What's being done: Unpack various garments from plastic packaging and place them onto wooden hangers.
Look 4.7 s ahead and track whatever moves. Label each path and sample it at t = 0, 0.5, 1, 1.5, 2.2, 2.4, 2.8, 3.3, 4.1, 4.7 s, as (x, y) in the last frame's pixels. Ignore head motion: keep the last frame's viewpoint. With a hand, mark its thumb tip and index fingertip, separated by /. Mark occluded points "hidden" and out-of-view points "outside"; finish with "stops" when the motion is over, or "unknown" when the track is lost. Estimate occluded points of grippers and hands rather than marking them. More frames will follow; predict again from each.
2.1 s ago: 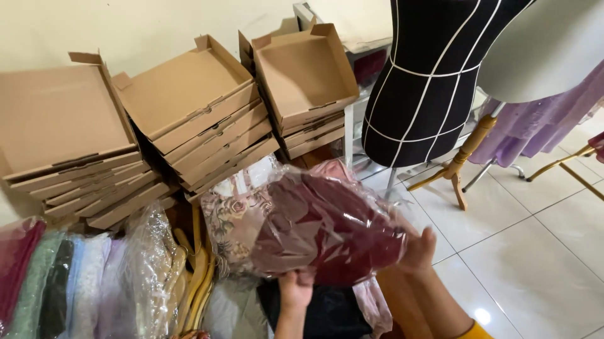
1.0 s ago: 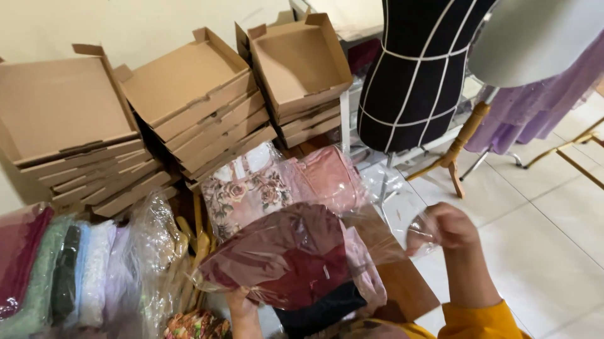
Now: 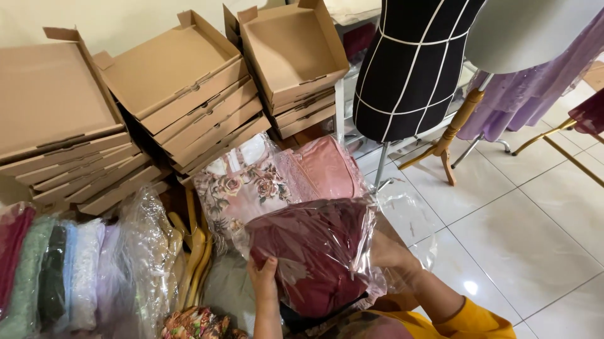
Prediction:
maroon folded garment: (310, 254) (327, 225) (385, 170) (319, 289) (303, 290) stops
clear plastic bag: (326, 252) (315, 231) (205, 219) (212, 178) (285, 153) (280, 164) (265, 183) (263, 185) (280, 188) (281, 196)
left hand: (271, 259)/(261, 249) (234, 246)/(247, 232) (114, 328)/(126, 298) (180, 290)/(184, 269) (245, 278)/(232, 231) (272, 249)/(263, 233) (241, 261)/(232, 246) (232, 265)/(229, 255) (291, 251)/(290, 238) (233, 237)/(234, 226)
right hand: (353, 263)/(346, 219) (354, 218)/(359, 197) (390, 186)/(399, 165) (312, 259)/(296, 243) (360, 150)/(362, 147) (363, 156)/(361, 154) (356, 165)/(356, 164) (358, 153)/(354, 155) (310, 230)/(305, 223) (335, 222)/(329, 213)

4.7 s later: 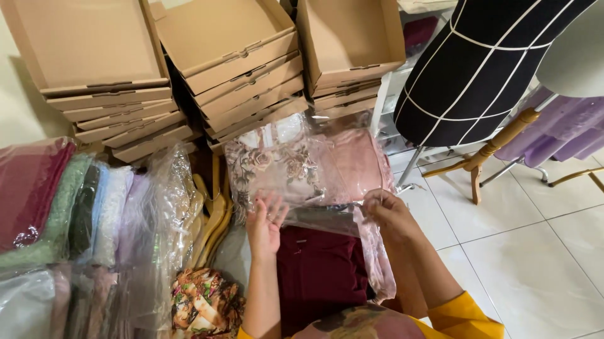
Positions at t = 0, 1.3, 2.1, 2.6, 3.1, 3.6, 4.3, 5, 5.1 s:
clear plastic bag: (316, 174) (326, 196) (338, 188) (330, 211) (323, 205) (294, 214) (173, 253) (152, 224) (152, 224)
left hand: (261, 203)/(263, 192) (305, 223)/(299, 195) (273, 223)/(261, 211) (267, 231)/(250, 224) (245, 236)/(227, 233) (209, 265)/(201, 258) outside (203, 297)/(192, 275) (216, 289)/(209, 270)
right hand: (367, 212)/(362, 202) (327, 171)/(329, 167) (395, 178)/(407, 174) (391, 193)/(392, 192) (394, 182)/(394, 181) (353, 191)/(343, 160) (218, 211)/(214, 176) (252, 225)/(251, 205) (278, 230)/(275, 217)

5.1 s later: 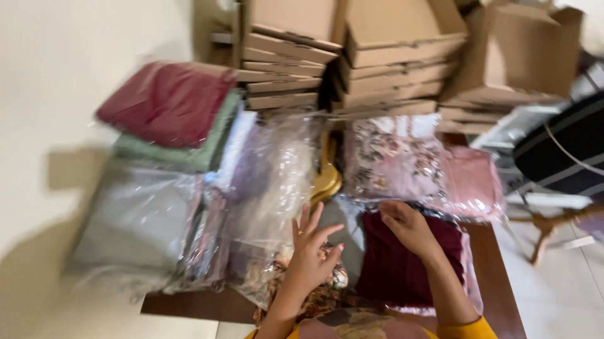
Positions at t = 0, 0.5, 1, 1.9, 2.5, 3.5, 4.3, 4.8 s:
pink lace-trimmed garment: (469, 181) (469, 181) (452, 179) (475, 190) (378, 216) (384, 228) (434, 238) (539, 172)
clear plastic bag: (469, 183) (469, 183) (452, 179) (479, 190) (428, 199) (429, 227) (442, 240) (342, 172)
left hand: (342, 246)/(341, 228) (427, 259)/(434, 246) (449, 270)/(448, 236) (411, 236)/(411, 239) (340, 229)/(337, 207) (342, 235)/(338, 213) (335, 219)/(342, 224) (282, 194)/(286, 179)
right hand: (384, 217)/(382, 204) (477, 236)/(477, 224) (470, 187)/(491, 188) (540, 239)/(534, 227) (572, 217)/(577, 214) (517, 219)/(513, 213) (581, 277)/(538, 245) (550, 182)/(558, 167)

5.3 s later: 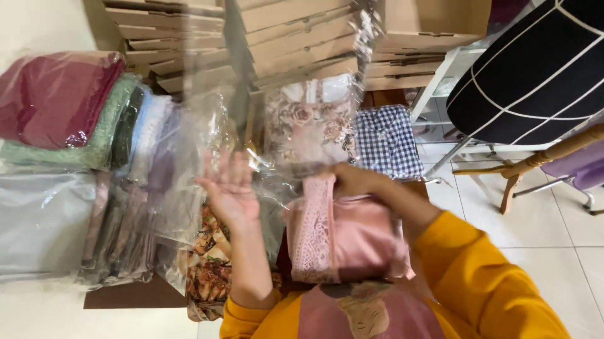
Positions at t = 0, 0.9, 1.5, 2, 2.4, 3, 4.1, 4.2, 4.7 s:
clear plastic bag: (274, 118) (350, 128) (352, 128) (356, 127) (358, 121) (356, 138) (311, 200) (315, 199) (212, 162)
left hand: (192, 183)/(203, 153) (329, 201)/(324, 180) (332, 205)/(328, 188) (329, 204)/(329, 194) (339, 188)/(340, 180) (270, 168)/(284, 158) (253, 234)/(265, 210) (237, 238)/(242, 220) (125, 229)/(142, 209)
right hand: (327, 204)/(303, 182) (376, 139)/(377, 133) (412, 128)/(403, 125) (432, 119)/(419, 121) (352, 199)/(347, 201) (392, 217)/(386, 213) (324, 100)/(325, 94) (332, 87)/(334, 81) (317, 189)/(308, 175)

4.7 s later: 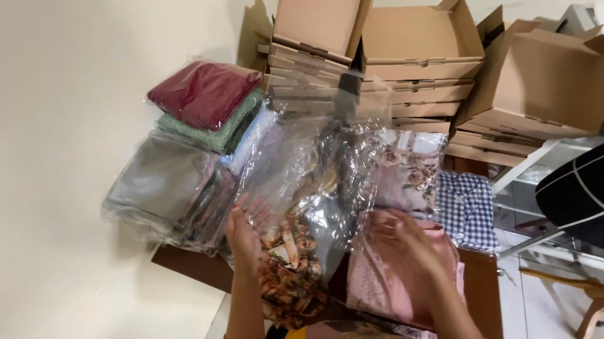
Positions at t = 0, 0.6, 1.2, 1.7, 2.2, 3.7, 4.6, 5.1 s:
pink lace-trimmed garment: (401, 268) (401, 268) (401, 268) (398, 259) (410, 261) (416, 242) (380, 236) (366, 215)
clear plastic bag: (311, 174) (279, 175) (280, 167) stops
left hand: (233, 207)/(245, 195) (212, 200)/(199, 190) (337, 232)/(346, 226) (389, 226)/(394, 215) (393, 224)/(398, 227) (400, 218)/(399, 220) (357, 238)/(359, 223) (319, 217)/(323, 206)
right hand: (398, 224)/(387, 211) (297, 196)/(316, 173) (426, 254)/(443, 234) (422, 254)/(440, 235) (403, 233)/(408, 221) (402, 266)/(401, 258) (353, 180)/(353, 172) (334, 181)/(342, 181)

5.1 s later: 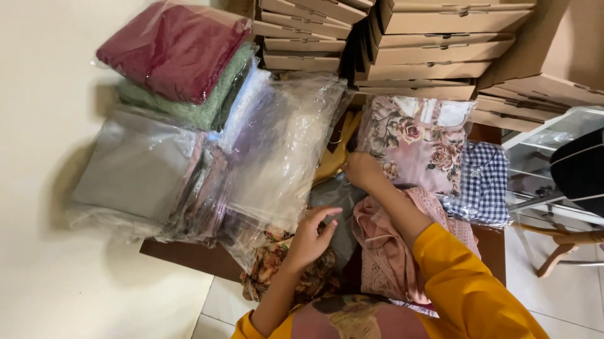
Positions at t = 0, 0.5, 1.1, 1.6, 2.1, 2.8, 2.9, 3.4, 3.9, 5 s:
pink lace-trimmed garment: (401, 240) (401, 240) (401, 240) (426, 261) (489, 269) (476, 266) (475, 266) (518, 266) (603, 234) (503, 225)
wooden hanger: (335, 158) (307, 149) (424, 209) (503, 210) (587, 239) (549, 272) (552, 273) (568, 285) outside (557, 266)
left hand: (336, 222)/(340, 210) (328, 189)/(316, 167) (389, 219)/(404, 217) (382, 228)/(378, 217) (433, 201)/(431, 171) (407, 189)/(421, 170) (407, 187)/(411, 166) (457, 170)/(449, 140) (526, 164)/(528, 143) (598, 261)/outside
right hand: (342, 167)/(351, 166) (309, 180)/(313, 182) (436, 221)/(435, 211) (469, 247)/(473, 241) (541, 256)/(545, 257) (541, 285)/(540, 277) (542, 285)/(545, 279) (549, 293)/(546, 290) (600, 291)/(602, 289) (536, 272)/(535, 271)

